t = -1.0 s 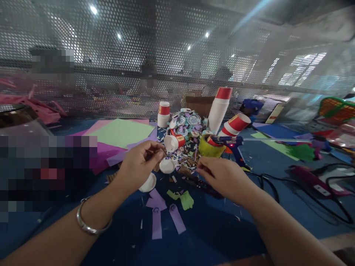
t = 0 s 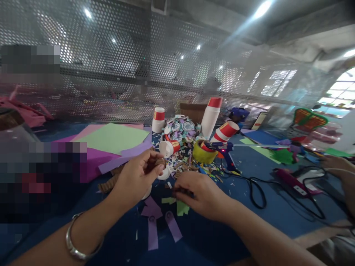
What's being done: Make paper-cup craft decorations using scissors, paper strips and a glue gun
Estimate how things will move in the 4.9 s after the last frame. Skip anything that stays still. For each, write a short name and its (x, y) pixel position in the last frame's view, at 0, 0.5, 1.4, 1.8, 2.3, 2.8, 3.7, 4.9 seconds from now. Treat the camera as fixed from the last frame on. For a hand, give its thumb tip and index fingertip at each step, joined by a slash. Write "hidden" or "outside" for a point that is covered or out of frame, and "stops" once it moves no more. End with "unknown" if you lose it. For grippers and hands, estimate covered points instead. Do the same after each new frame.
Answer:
blue glue gun: (224, 151) (224, 151) (221, 162) (219, 168) (216, 175) (215, 175) (223, 166) (219, 148)
small brown cardboard piece: (159, 162) (160, 163) (165, 166) (172, 170) (176, 172) (176, 172) (171, 166) (168, 165)
left hand: (165, 166)/(164, 159) (165, 161)/(165, 163) (168, 167)/(169, 166) (173, 171)/(173, 167) (177, 175)/(176, 170) (178, 177)/(176, 171) (173, 166)/(172, 165) (169, 166)/(170, 164)
right hand: (176, 194)/(177, 195) (224, 159)/(226, 161) unknown

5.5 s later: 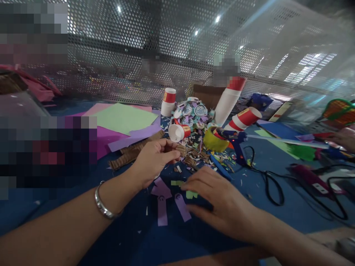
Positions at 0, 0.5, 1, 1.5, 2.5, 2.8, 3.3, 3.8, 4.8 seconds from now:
small brown cardboard piece: (180, 150) (179, 151) (179, 152) (178, 151) (178, 151) (178, 150) (184, 158) (185, 155) (188, 160)
purple paper strip with smiley: (183, 208) (183, 208) (183, 208) (183, 208) (182, 209) (178, 203) (196, 152) stops
left hand: (183, 153)/(183, 149) (183, 154)/(180, 149) (182, 154)/(178, 149) (180, 155)/(177, 146) (180, 155)/(178, 146) (181, 154)/(178, 145) (192, 162)/(185, 155) (197, 164)/(191, 159) (196, 159)/(193, 164)
right hand: (191, 205)/(183, 192) (183, 213)/(179, 202) (186, 215)/(178, 198) (185, 217)/(179, 202) (186, 212)/(178, 201) (185, 206)/(170, 195) (195, 151)/(200, 147) stops

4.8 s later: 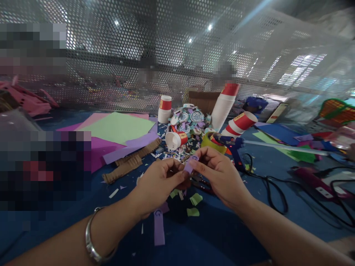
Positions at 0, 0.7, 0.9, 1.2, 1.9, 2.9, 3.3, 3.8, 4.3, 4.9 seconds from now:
blue glue gun: (232, 146) (232, 146) (232, 146) (232, 146) (232, 146) (234, 143) (250, 141) (239, 160) (226, 172) (224, 173)
small brown cardboard piece: (184, 171) hidden hidden hidden hidden (173, 154) (176, 160) (176, 161) (180, 166) (181, 167)
purple paper strip with smiley: (191, 164) (190, 160) (190, 160) (187, 157) (180, 156) (162, 147) (162, 154) (163, 158) (166, 161) (168, 163)
left hand: (192, 171)/(189, 176) (188, 168)/(185, 175) (189, 168)/(186, 174) (189, 165)/(186, 170) (192, 169)/(190, 166) (176, 154)/(175, 149) (177, 158)/(177, 150) (179, 165)/(173, 152) (182, 170)/(177, 158) (183, 171)/(177, 162)
right hand: (190, 162)/(194, 160) (188, 167)/(192, 162) (188, 168)/(191, 163) (189, 168)/(193, 162) (188, 172)/(190, 166) (229, 152)/(233, 149) (236, 149)/(239, 153) (223, 169)/(229, 182) (217, 178)/(214, 186) (220, 180)/(214, 181)

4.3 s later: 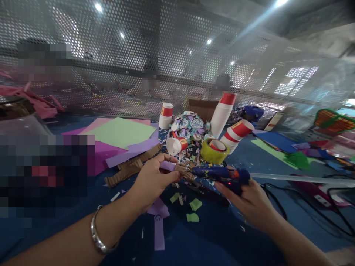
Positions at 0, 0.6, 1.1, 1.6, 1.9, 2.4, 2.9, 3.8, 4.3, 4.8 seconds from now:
blue glue gun: (225, 176) (223, 177) (221, 178) (252, 144) (233, 144) (236, 152) stops
small brown cardboard piece: (181, 170) (182, 171) (183, 170) (175, 163) (176, 165) (174, 164) (171, 161) (170, 160) (175, 166) (177, 166)
purple paper strip with smiley: (168, 166) (169, 167) (170, 167) (162, 161) (164, 163) (163, 161) (159, 159) (159, 155) (166, 162) (168, 163)
purple paper strip with smiley: (160, 205) (160, 205) (160, 205) (160, 205) (160, 205) (160, 205) (160, 205) (179, 167) (182, 169) (183, 168)
left hand: (183, 174)/(178, 163) (184, 175)/(179, 167) (182, 174)/(180, 166) (177, 164)/(169, 154) (177, 166)/(171, 156) (175, 165)/(172, 158) (170, 163)/(167, 153) (173, 162)/(167, 154) (181, 172)/(174, 162) (182, 173)/(176, 162)
right hand: (216, 183)/(214, 190) (219, 185)/(214, 186) (218, 184)/(214, 189) (238, 154)/(245, 162) (233, 148)/(236, 150) (228, 157)/(228, 157) (163, 200)/(161, 196) (180, 166)/(181, 166) (180, 168)/(183, 163) (179, 171)/(181, 163)

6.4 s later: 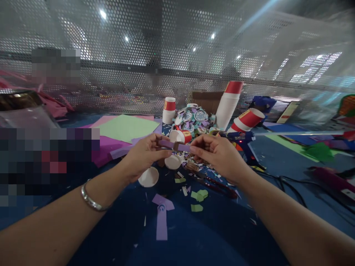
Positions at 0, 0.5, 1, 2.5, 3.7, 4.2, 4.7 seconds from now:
small brown cardboard piece: (176, 146) (178, 142) (177, 141) (167, 165) (159, 143) stops
purple paper strip with smiley: (166, 144) (169, 139) (167, 139) (153, 173) (150, 152) stops
purple paper strip with smiley: (185, 148) (187, 145) (187, 143) (178, 162) (166, 141) stops
white paper cup base: (172, 162) (174, 162) (171, 152) (167, 175) (162, 149) stops
white paper cup base: (149, 177) (149, 177) (149, 177) (149, 177) (149, 177) (143, 186) (157, 179)
left hand: (174, 153)/(170, 144) (169, 160)/(163, 164) (168, 146)/(163, 147) (168, 169)/(170, 156) (161, 143)/(156, 134) stops
right hand: (189, 148)/(191, 150) (192, 146)/(194, 148) (191, 145)/(193, 147) (186, 165)/(176, 159) (159, 186)/(153, 186) (159, 187)/(152, 186) (162, 191)/(165, 190)

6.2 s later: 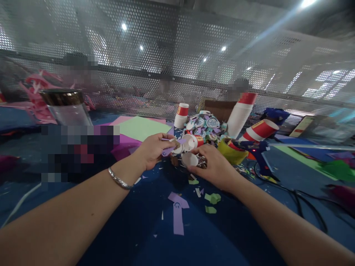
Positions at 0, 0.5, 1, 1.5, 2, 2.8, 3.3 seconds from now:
purple paper strip with smiley: (182, 141) (176, 158) (179, 159) hidden hidden hidden hidden
white paper cup base: (177, 148) (184, 163) (185, 169) hidden hidden hidden hidden
white paper cup base: (190, 159) (194, 159) (192, 163) (199, 157) (200, 156) (196, 156) (197, 156)
left hand: (177, 143)/(175, 138) (186, 146)/(190, 150) (189, 149)/(191, 152) (202, 165)/(207, 146) (203, 165)/(208, 146) (196, 154)/(200, 144) (194, 155)/(199, 145)
right hand: (190, 166)/(191, 156) (194, 167)/(192, 149) (194, 173)/(190, 153) (203, 166)/(197, 149) (205, 164)/(197, 148) (203, 156)/(198, 148) (208, 150)/(200, 151)

